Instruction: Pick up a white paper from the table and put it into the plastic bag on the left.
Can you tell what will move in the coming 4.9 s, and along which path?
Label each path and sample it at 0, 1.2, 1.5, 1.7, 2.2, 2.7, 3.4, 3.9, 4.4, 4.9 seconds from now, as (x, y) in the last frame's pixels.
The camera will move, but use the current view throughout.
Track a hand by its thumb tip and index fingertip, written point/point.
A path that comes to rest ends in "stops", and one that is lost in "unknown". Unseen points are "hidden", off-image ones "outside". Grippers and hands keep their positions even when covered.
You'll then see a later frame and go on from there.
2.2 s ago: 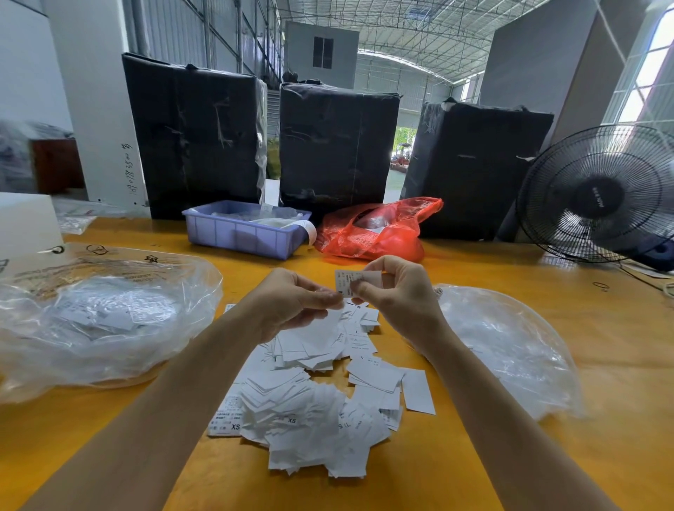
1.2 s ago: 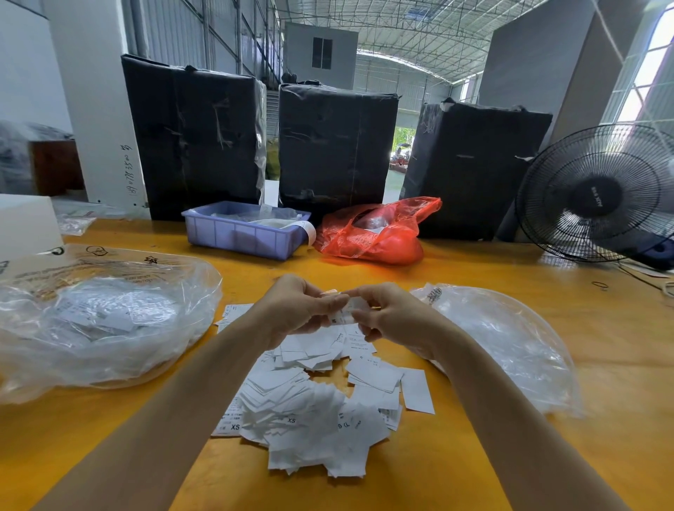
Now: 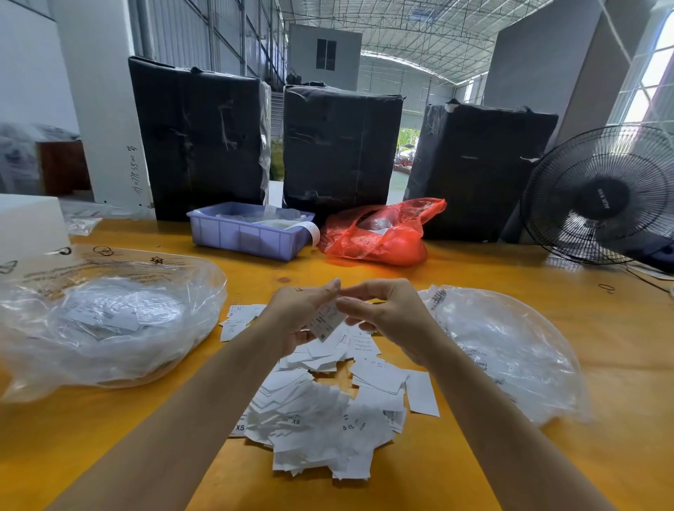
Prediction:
white paper label: hidden hidden hidden hidden hidden hidden hidden hidden (316, 340) (358, 288)
small clear plastic pouch: hidden hidden hidden hidden hidden (470, 288) (357, 283) (327, 279) hidden hidden
left hand: (344, 280)/(338, 298) (175, 265)/(164, 252) (289, 285)/(265, 257) (333, 317)/(323, 290) (348, 332)/(340, 309) (359, 312)/(346, 299) (361, 290)/(344, 281) (324, 256)/(325, 265) (322, 265)/(307, 269) (333, 290)/(330, 292)
right hand: (337, 301)/(335, 296) (474, 342)/(483, 324) (478, 339)/(480, 342) (476, 339)/(494, 346) (500, 326)/(496, 338) (475, 288)/(486, 281) (363, 291)/(373, 276) (338, 323)/(338, 310) (332, 344)/(333, 359) (356, 295)/(354, 288)

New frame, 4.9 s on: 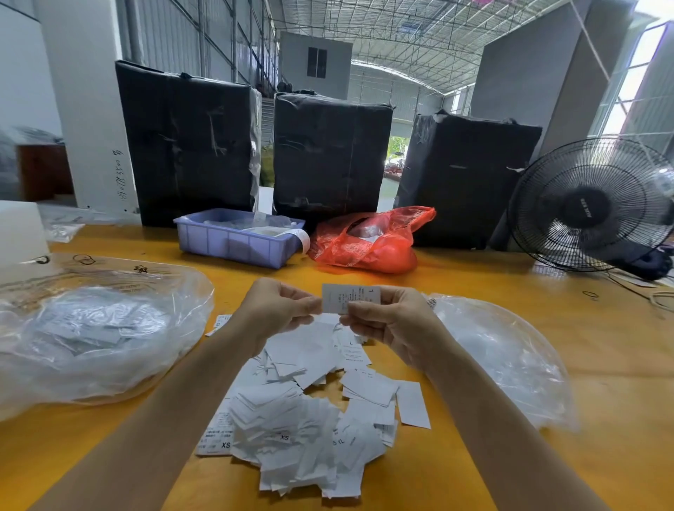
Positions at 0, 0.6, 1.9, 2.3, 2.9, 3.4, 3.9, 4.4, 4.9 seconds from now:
white paper label: (349, 298) (363, 284) (357, 307) (358, 328) (348, 337) (329, 326) (337, 319) (340, 317) (138, 297)
small clear plastic pouch: hidden hidden hidden (341, 319) (339, 335) (330, 323) (338, 316) (342, 316) (138, 297)
left hand: (323, 300)/(319, 302) (334, 300)/(330, 305) (343, 320)/(340, 322) (349, 328)/(343, 333) (356, 298)/(355, 331) (344, 283)/(346, 309) (343, 292)/(340, 306) (336, 327)/(334, 326) (106, 296)/(104, 300)
right hand: (346, 305)/(344, 298) (360, 285)/(362, 291) (351, 299)/(350, 294) (343, 324)/(340, 311) (337, 322)/(350, 278) (337, 300)/(339, 295) (345, 296)/(351, 292) (358, 298)/(358, 298) (484, 325)/(479, 332)

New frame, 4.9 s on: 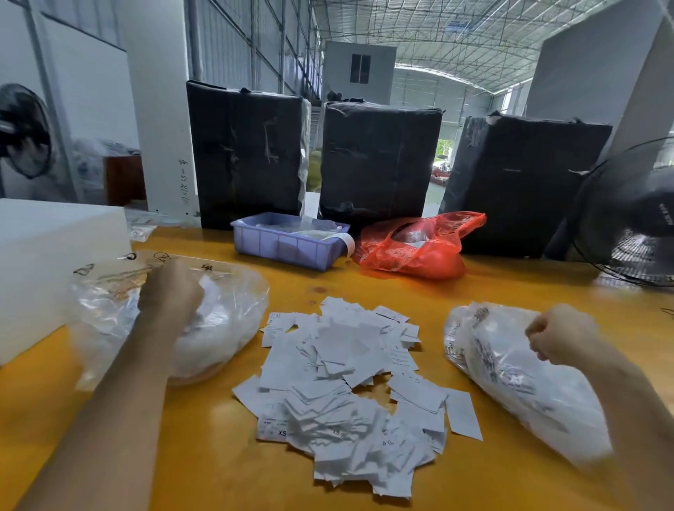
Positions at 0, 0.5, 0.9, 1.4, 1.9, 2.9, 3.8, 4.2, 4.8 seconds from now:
small clear plastic pouch: hidden hidden hidden (418, 331) (401, 331) (370, 340) (371, 314) (385, 309) (364, 307)
left hand: (182, 289)/(180, 293) (269, 269)/(245, 254) (331, 290)/(315, 261) (445, 298)/(428, 319) (402, 330)/(399, 325) (380, 324)/(371, 298) (384, 319)/(368, 302) (377, 261)/(392, 309) (376, 291)/(366, 295)
right hand: (543, 338)/(538, 345) (528, 344)/(530, 351) (545, 344)/(549, 333) (437, 321)/(432, 317) (498, 314)/(506, 323) (393, 404)/(414, 381) (365, 330)/(373, 318) (401, 295)/(401, 298) (362, 367)/(378, 337)

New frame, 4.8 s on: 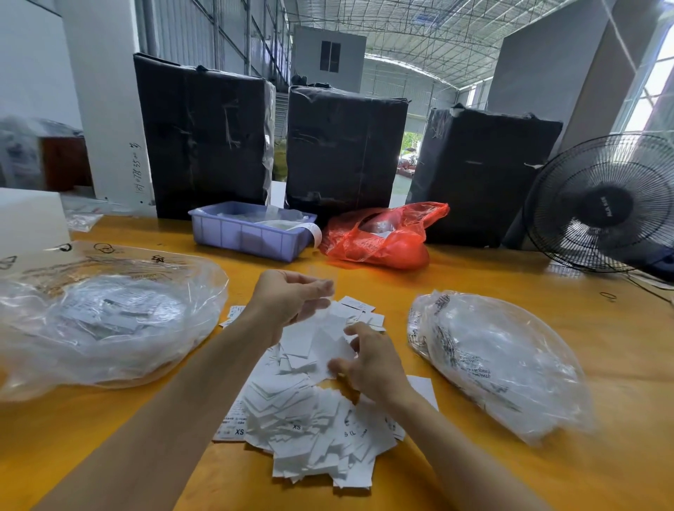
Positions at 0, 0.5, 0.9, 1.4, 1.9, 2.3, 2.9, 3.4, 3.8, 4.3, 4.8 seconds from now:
white paper label: (339, 350) (359, 344) (361, 322) (354, 322) (394, 271) (384, 277) (380, 284) (382, 287) (377, 295) (368, 304) (341, 331)
small clear plastic pouch: (325, 298) (335, 300) (342, 302) hidden hidden hidden hidden hidden (354, 301) (364, 306) (342, 328)
left hand: (338, 281)/(328, 286) (327, 287)/(321, 284) (342, 292)/(337, 299) (345, 287)/(340, 295) (358, 303)/(353, 306) (357, 303)/(352, 306) (353, 294)/(348, 300) (349, 286)/(348, 290) (352, 290)/(351, 293) (367, 308)/(365, 313) (361, 297)/(363, 315)
right hand: (325, 359)/(342, 328) (378, 334)/(366, 329) (370, 308)/(374, 287) (351, 323)/(347, 306) (380, 282)/(386, 273) (369, 285)/(374, 278) (362, 290)/(364, 289) (363, 289)/(367, 289) (357, 301)/(361, 298) (375, 298)/(379, 292) (354, 302)/(341, 314)

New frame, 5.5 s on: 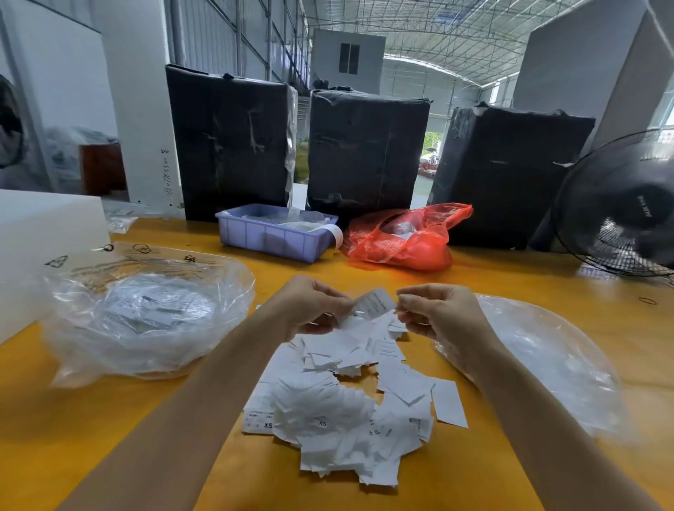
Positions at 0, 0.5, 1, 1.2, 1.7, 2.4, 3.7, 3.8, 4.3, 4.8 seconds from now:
white paper label: hidden hidden hidden hidden hidden hidden hidden (334, 335) (362, 308) (384, 287)
left hand: (355, 307)/(352, 307) (151, 284)/(144, 278) (281, 266)/(252, 240) (330, 282)/(309, 249) (376, 319)/(365, 296) (401, 321)/(392, 315) (343, 289)/(333, 285) (337, 282)/(333, 285) (346, 288)/(344, 293) (369, 304)/(366, 305)
right hand: (398, 298)/(395, 296) (489, 357)/(500, 345) (514, 339)/(511, 335) (499, 346)/(515, 352) (529, 326)/(540, 348) (396, 303)/(394, 311) (326, 338)/(329, 343) (349, 320)/(340, 327) (369, 299)/(378, 302) (382, 280)/(380, 288)

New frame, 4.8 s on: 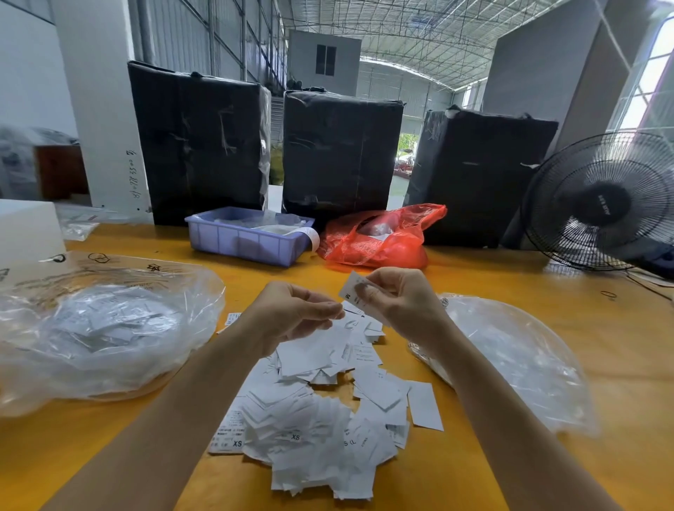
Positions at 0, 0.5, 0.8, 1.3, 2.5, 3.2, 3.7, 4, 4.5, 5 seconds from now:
white paper label: (357, 292) (354, 301) (359, 300) (355, 299) (360, 333) (369, 310) (362, 327) (357, 336) (334, 330) (331, 326)
left hand: (342, 309)/(339, 311) (346, 312)/(342, 315) (346, 312)/(343, 315) (347, 313)/(342, 315) (350, 313)/(346, 326) (347, 310)/(349, 320) (349, 309)/(348, 324) (358, 310)/(355, 331) (346, 295)/(349, 314) (338, 286)/(340, 308)
right hand: (355, 284)/(353, 292) (351, 293)/(348, 299) (355, 291)/(354, 296) (353, 292)/(352, 296) (343, 326)/(333, 306) (357, 297)/(356, 296) (347, 312)/(346, 309) (339, 331)/(342, 289) (344, 304)/(342, 282) (346, 306)/(342, 300)

